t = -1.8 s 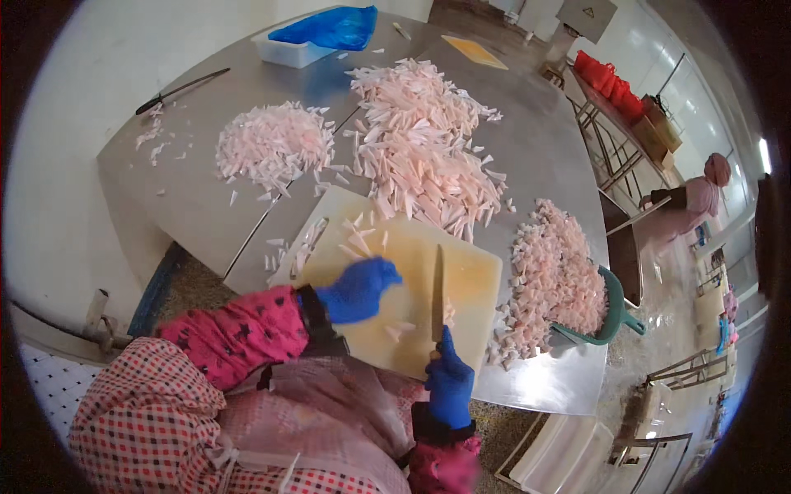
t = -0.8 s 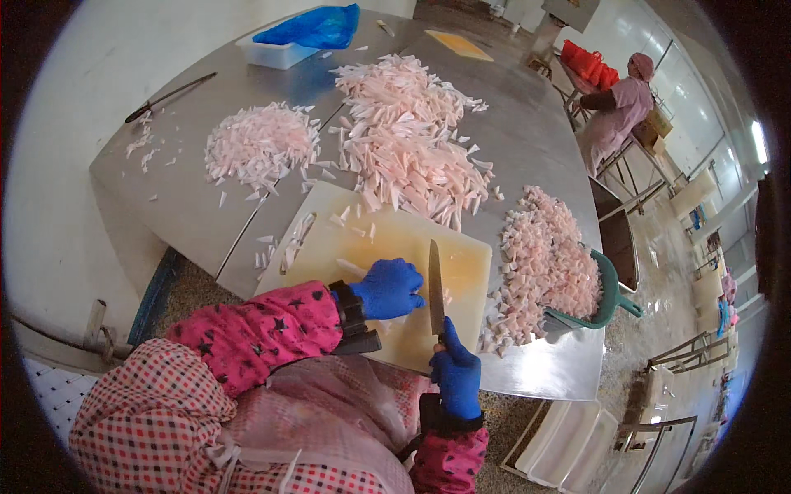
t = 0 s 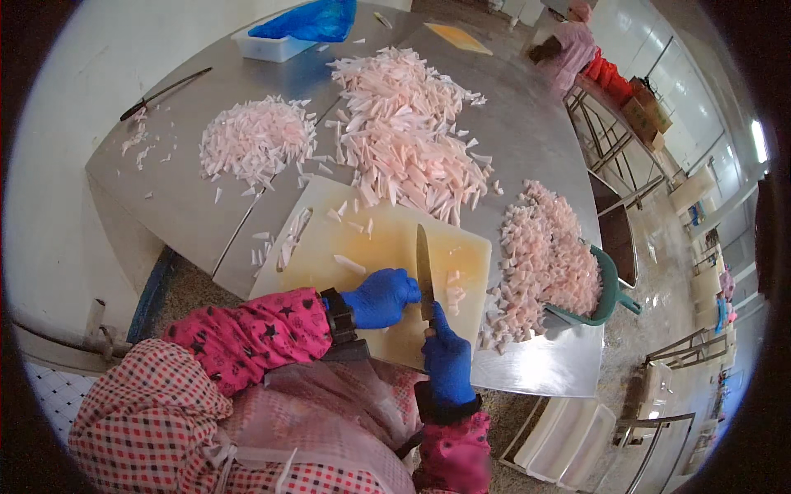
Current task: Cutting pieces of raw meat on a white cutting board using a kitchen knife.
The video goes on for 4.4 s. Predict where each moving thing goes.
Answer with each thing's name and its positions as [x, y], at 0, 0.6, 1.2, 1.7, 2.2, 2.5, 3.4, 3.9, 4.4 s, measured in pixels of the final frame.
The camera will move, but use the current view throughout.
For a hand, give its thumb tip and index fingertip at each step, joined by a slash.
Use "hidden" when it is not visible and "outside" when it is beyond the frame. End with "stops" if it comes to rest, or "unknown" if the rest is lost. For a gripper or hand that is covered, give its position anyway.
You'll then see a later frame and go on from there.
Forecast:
kitchen knife: [426, 287] [417, 291] [423, 296] [448, 300] [418, 285] [428, 293] stops
pale pink meat strip: [350, 263] [350, 263] [417, 290] [411, 288] hidden hidden hidden hidden hidden
left hand: [401, 310]/[404, 305] [387, 312]/[399, 303] [399, 292]/[408, 289] [405, 290]/[412, 281] [405, 307]/[409, 303] [402, 309]/[403, 305] [369, 273]/[377, 271] [362, 193]/[366, 188] [388, 233]/[394, 231]
right hand: [433, 338]/[434, 310] [421, 341]/[426, 313] [429, 345]/[438, 318] [446, 352]/[455, 325] [422, 343]/[429, 312] [429, 345]/[435, 316] [434, 349]/[445, 321] stops

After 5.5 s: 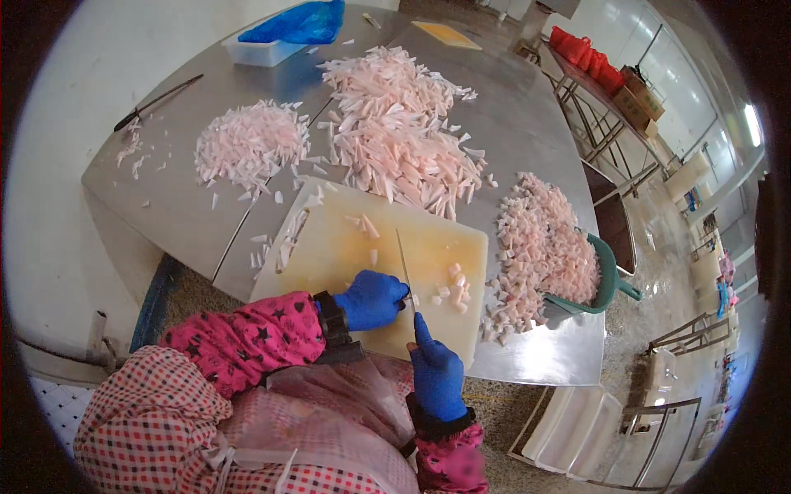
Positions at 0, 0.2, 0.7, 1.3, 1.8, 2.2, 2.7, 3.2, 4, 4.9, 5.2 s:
kitchen knife: [409, 285] [413, 280] [407, 277] [421, 327] [495, 286] [432, 289] [392, 293] [447, 291] stops
left hand: [401, 305]/[396, 301] [401, 307]/[396, 304] [397, 305]/[399, 299] [368, 277]/[380, 268] [354, 232]/[358, 227] [384, 288]/[385, 285] [382, 299]/[379, 296] [361, 263]/[370, 252] [309, 159]/[315, 138] [352, 161]/[358, 151] [362, 201]/[374, 192]
right hand: [415, 348]/[420, 318] [419, 332]/[424, 302] [415, 332]/[421, 299] [439, 378]/[441, 351] [491, 330]/[496, 301] [435, 347]/[440, 314] [404, 355]/[405, 325] [445, 346]/[455, 314] [445, 341]/[457, 317] [441, 341]/[452, 320] [445, 343]/[459, 317]

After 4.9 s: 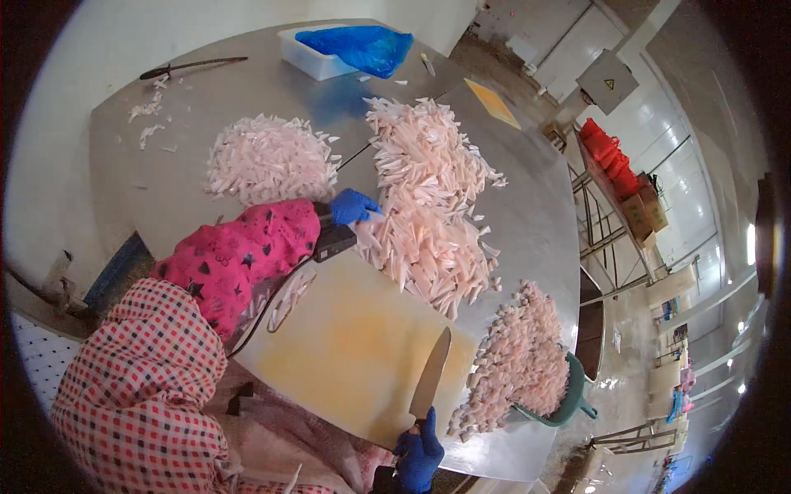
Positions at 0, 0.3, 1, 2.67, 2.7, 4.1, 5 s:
kitchen knife: [428, 384] [430, 382] [427, 381] [423, 381] [423, 381] [392, 403] [384, 389]
left hand: [370, 221]/[379, 212] [370, 271]/[385, 265] [390, 336]/[391, 336] [391, 344]/[390, 342] [390, 344]/[390, 340] [371, 390]/[367, 386] [362, 380]/[360, 376]
right hand: [414, 434]/[426, 414] [413, 430]/[432, 409] [409, 428]/[427, 406] [407, 427]/[425, 404] [407, 427]/[425, 405] [385, 449]/[396, 420] [375, 443]/[396, 418]

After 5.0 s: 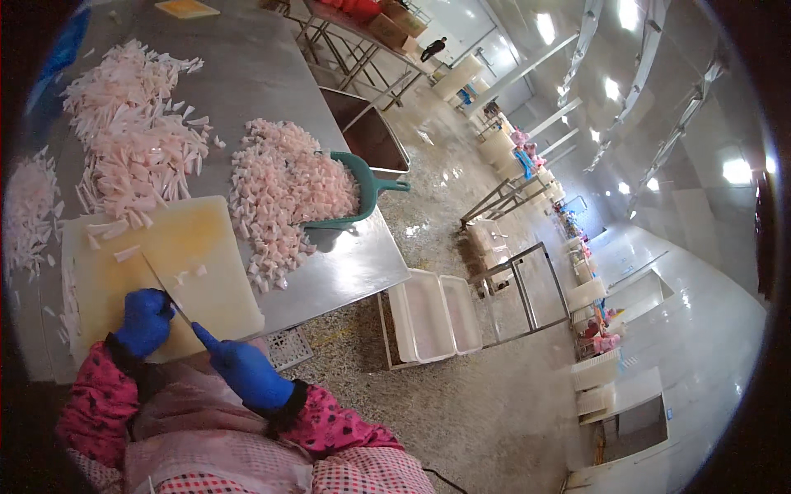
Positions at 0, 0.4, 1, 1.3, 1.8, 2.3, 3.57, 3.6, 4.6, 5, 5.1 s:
kitchen knife: [173, 300] [163, 282] [197, 277] [198, 273] [197, 274] [164, 296] [191, 282] [190, 282] [180, 291] [166, 303] [168, 304]
pale pink meat strip: [126, 253] [126, 253] [119, 254] [137, 288] [153, 296] [156, 302] hidden hidden hidden hidden hidden
left hand: [168, 311]/[165, 310] [176, 319]/[173, 318] [118, 267]/[123, 256] [145, 281]/[148, 274] [162, 299]/[161, 291] [164, 317]/[166, 309] [102, 271]/[106, 268] [102, 275]/[107, 272] [164, 306]/[161, 304] stops
right hand: [214, 353]/[207, 316] [196, 336]/[184, 300] [230, 326]/[219, 294] [228, 325]/[218, 293] [223, 322]/[216, 293] [205, 349]/[188, 318] [222, 332]/[214, 300] [222, 332]/[214, 300] [214, 341]/[203, 312] [209, 355]/[191, 323] [209, 355]/[189, 321]

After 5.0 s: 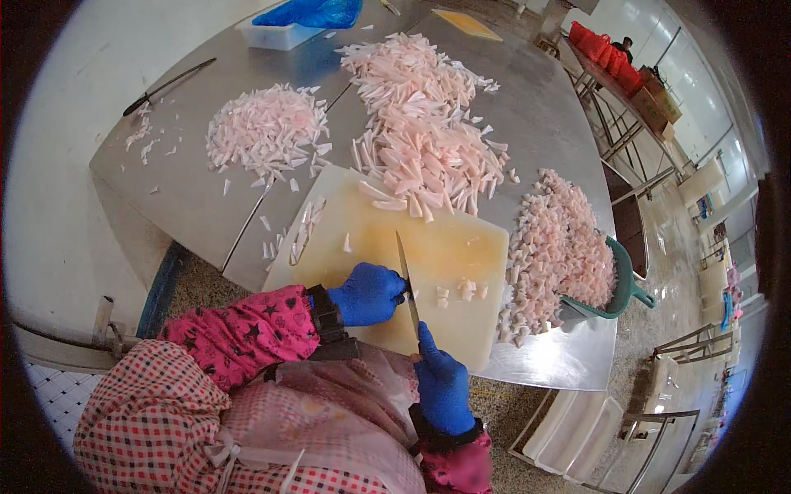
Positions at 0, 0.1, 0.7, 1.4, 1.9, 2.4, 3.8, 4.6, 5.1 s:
kitchen knife: [410, 296] [410, 298] [436, 314] [454, 289] [454, 287] [455, 287] [412, 287] [424, 292] [414, 297]
left hand: [398, 297]/[397, 295] [399, 298]/[399, 296] [374, 310]/[387, 307] [418, 222]/[421, 218] [400, 273]/[397, 269] [404, 291]/[402, 286] [386, 306]/[399, 299] [409, 298]/[407, 291] [399, 304]/[401, 297]
right hand: [417, 362]/[424, 327] [416, 361]/[422, 325] [447, 370]/[452, 340] [458, 352]/[466, 317] [454, 345]/[463, 314] [454, 344]/[464, 313] [412, 346]/[423, 315] [429, 353]/[437, 324] [425, 371]/[426, 333]

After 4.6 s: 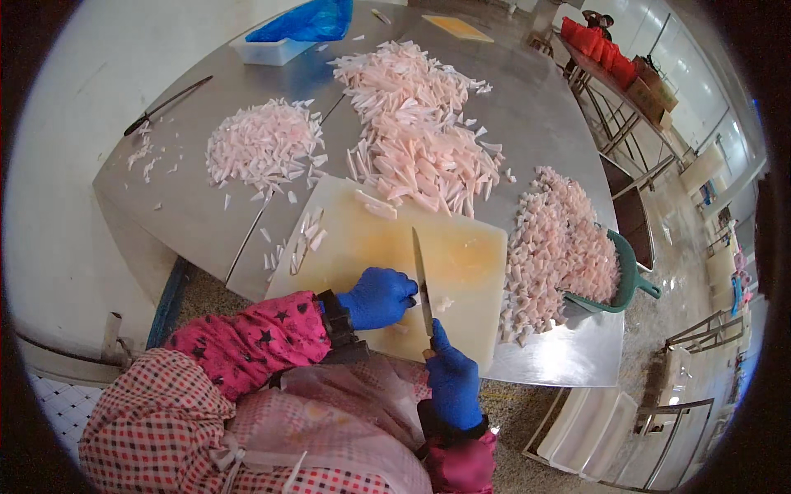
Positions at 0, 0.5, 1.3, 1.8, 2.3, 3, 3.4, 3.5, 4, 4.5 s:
left hand: [410, 303]/[407, 296] [400, 310]/[401, 303] [402, 318]/[398, 315] [388, 300]/[396, 294] [408, 264]/[401, 260] [391, 292]/[394, 284] [402, 301]/[404, 295] [403, 303]/[406, 297] [402, 304]/[411, 297] [404, 312]/[400, 308]
right hand: [431, 357]/[437, 327] [427, 374]/[427, 336] [435, 349]/[438, 318] [438, 350]/[441, 321] [441, 350]/[449, 322] [439, 348]/[449, 322] [441, 353]/[449, 325] [440, 360]/[447, 330] [432, 372]/[435, 333] [436, 338]/[442, 308]

